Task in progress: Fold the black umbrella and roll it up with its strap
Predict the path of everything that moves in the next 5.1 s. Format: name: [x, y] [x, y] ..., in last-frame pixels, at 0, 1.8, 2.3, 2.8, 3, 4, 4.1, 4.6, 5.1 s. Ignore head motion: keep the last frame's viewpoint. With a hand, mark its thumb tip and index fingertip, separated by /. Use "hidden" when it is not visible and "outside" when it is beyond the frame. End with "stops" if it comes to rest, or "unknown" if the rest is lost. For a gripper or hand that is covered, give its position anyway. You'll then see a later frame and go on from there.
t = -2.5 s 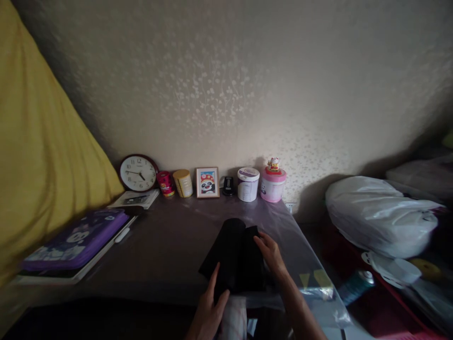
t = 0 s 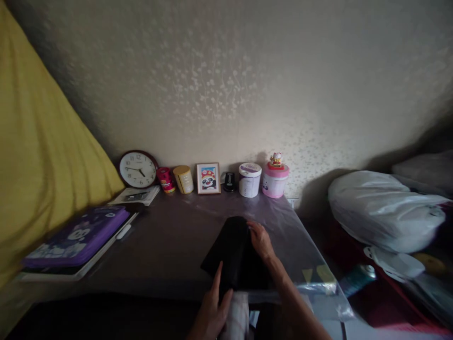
left hand: [229, 287]/[220, 263] [228, 278]/[217, 263] unknown
right hand: [253, 232]/[246, 226] [261, 243]/[258, 244] [258, 241]/[256, 244] [258, 232]/[256, 237] [254, 229]/[251, 231] [236, 238]/[231, 236] [235, 244]/[230, 240] [228, 263]/[223, 267] [233, 267]/[225, 268]

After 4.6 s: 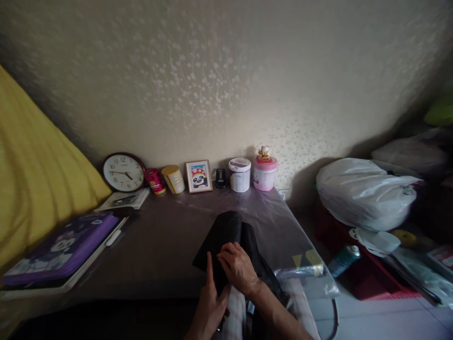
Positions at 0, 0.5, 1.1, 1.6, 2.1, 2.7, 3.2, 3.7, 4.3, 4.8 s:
left hand: [232, 279]/[208, 257] [232, 280]/[217, 257] [229, 279]/[219, 256] [229, 281]/[219, 256] [230, 279]/[218, 256] [223, 271]/[211, 255] [217, 269]/[210, 256] stops
right hand: [221, 256]/[216, 260] [225, 259]/[217, 261] [238, 225]/[229, 223] [245, 223]/[235, 216] [257, 230]/[254, 227] [256, 235]/[253, 227] [242, 259]/[235, 260] [249, 258]/[238, 261] [255, 235]/[254, 234] [249, 232]/[248, 230]

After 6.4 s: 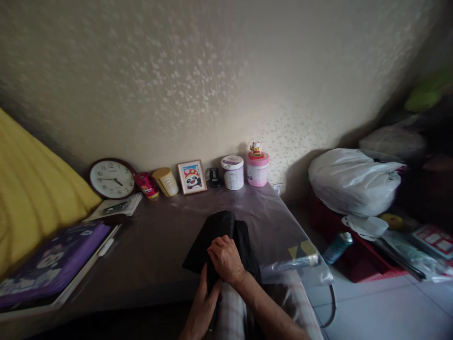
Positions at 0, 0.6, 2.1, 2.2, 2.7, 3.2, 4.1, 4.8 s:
right hand: [210, 250]/[209, 254] [211, 262]/[208, 267] [248, 231]/[245, 227] [248, 234]/[246, 227] [241, 238]/[236, 237] [228, 275]/[226, 277] [250, 238]/[248, 233] [235, 235]/[237, 226]

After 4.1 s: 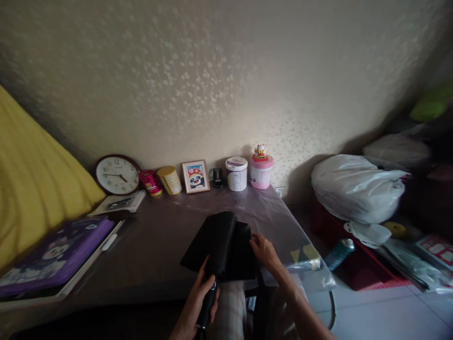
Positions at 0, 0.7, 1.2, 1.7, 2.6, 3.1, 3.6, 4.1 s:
left hand: [214, 273]/[208, 260] [217, 274]/[208, 258] [219, 273]/[211, 255] [222, 275]/[212, 256] [220, 276]/[207, 256] [223, 276]/[214, 259] [217, 276]/[210, 259] [215, 273]/[206, 257]
right hand: [252, 240]/[250, 235] [238, 236]/[239, 227] [229, 230]/[232, 219] [224, 231]/[226, 220] [219, 255]/[213, 249] [224, 254]/[217, 252] [241, 236]/[238, 233] [250, 241]/[243, 239]

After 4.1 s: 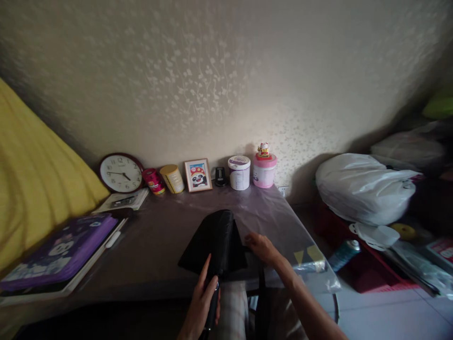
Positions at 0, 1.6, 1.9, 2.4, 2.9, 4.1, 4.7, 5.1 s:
black folding umbrella: [220, 246] [231, 237] [226, 243] [224, 243] [223, 247] stops
left hand: [217, 273]/[208, 257] [220, 266]/[213, 246] [223, 269]/[213, 251] [220, 270]/[211, 253] unknown
right hand: [252, 242]/[245, 239] [252, 230]/[248, 228] [251, 233]/[250, 233] [252, 229]/[249, 233] [237, 224]/[234, 226] [230, 224]/[229, 219] [224, 238]/[219, 232] [222, 253]/[216, 239]

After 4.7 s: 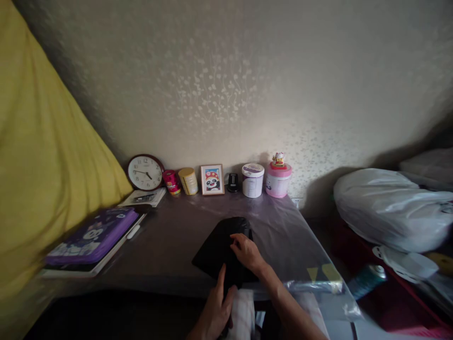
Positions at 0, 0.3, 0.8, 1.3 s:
left hand: [235, 284]/[225, 263] [234, 284]/[224, 259] [234, 284]/[229, 262] [244, 292]/[237, 264]
right hand: [234, 244]/[229, 237] [232, 258]/[227, 243] [249, 236]/[240, 231] [243, 239]/[249, 230]

